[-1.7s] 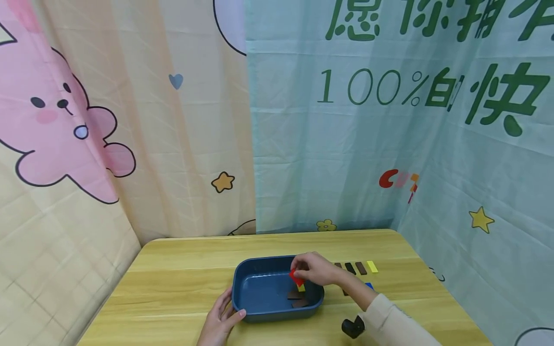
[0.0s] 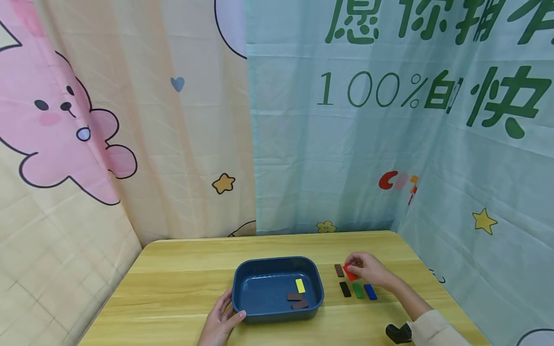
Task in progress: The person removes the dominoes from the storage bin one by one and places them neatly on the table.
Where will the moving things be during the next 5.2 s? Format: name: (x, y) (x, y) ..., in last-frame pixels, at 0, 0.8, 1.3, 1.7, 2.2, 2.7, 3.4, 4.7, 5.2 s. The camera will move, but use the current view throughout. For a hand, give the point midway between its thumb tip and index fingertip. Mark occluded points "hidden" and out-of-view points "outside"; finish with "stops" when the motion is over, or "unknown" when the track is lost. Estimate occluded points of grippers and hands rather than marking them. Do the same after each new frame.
red domino: (351, 273) (375, 282) (383, 289) stops
right hand: (344, 270) (371, 278) (377, 285) (380, 287) (377, 282) (361, 275) (328, 267) (291, 278) (296, 288)

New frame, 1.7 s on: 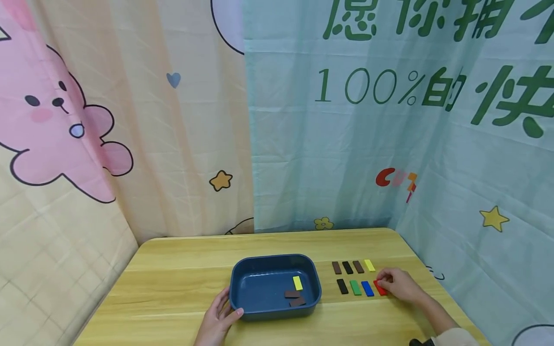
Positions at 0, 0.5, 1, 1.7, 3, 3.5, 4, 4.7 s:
yellow domino: (298, 283) (298, 283) (298, 283) (298, 283) (298, 283) (298, 283) (291, 285) (283, 271)
right hand: (377, 284) (374, 279) (359, 272) (326, 264) (289, 275) (293, 286) (291, 288) (283, 278)

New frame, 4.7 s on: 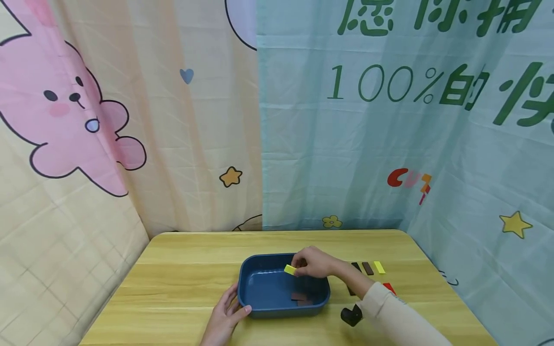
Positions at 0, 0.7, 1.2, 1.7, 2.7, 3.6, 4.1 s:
yellow domino: (291, 270) (307, 265) (331, 275) (346, 292) (359, 309) stops
right hand: (291, 276) (307, 272) (331, 279) (346, 300) (361, 317) (351, 299) (332, 282)

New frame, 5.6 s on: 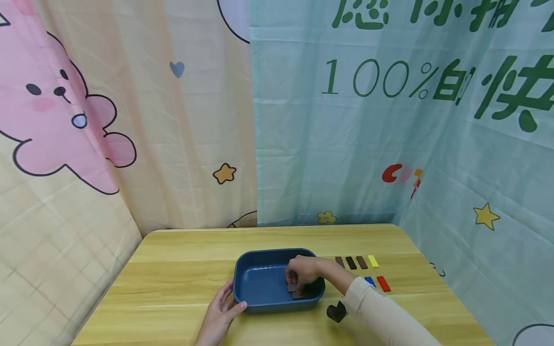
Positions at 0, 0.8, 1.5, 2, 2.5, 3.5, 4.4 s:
brown domino: (293, 286) (292, 275) (307, 266) (323, 268) (341, 273) (368, 304) (368, 304)
right hand: (291, 291) (291, 279) (308, 271) (321, 270) (338, 273) (365, 304) (349, 285)

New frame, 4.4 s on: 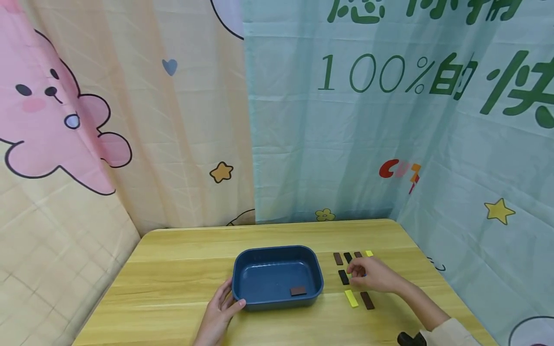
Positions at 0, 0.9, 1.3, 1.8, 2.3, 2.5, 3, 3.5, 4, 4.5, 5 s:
brown domino: (298, 290) (298, 290) (298, 290) (296, 289) (290, 281) (290, 275) (296, 270) (304, 267) (316, 267) (327, 269) (337, 274)
right hand: (347, 281) (303, 274) (293, 284) (295, 295) (288, 287) (287, 282) (293, 275) (301, 272) (312, 270) (323, 271) (333, 275)

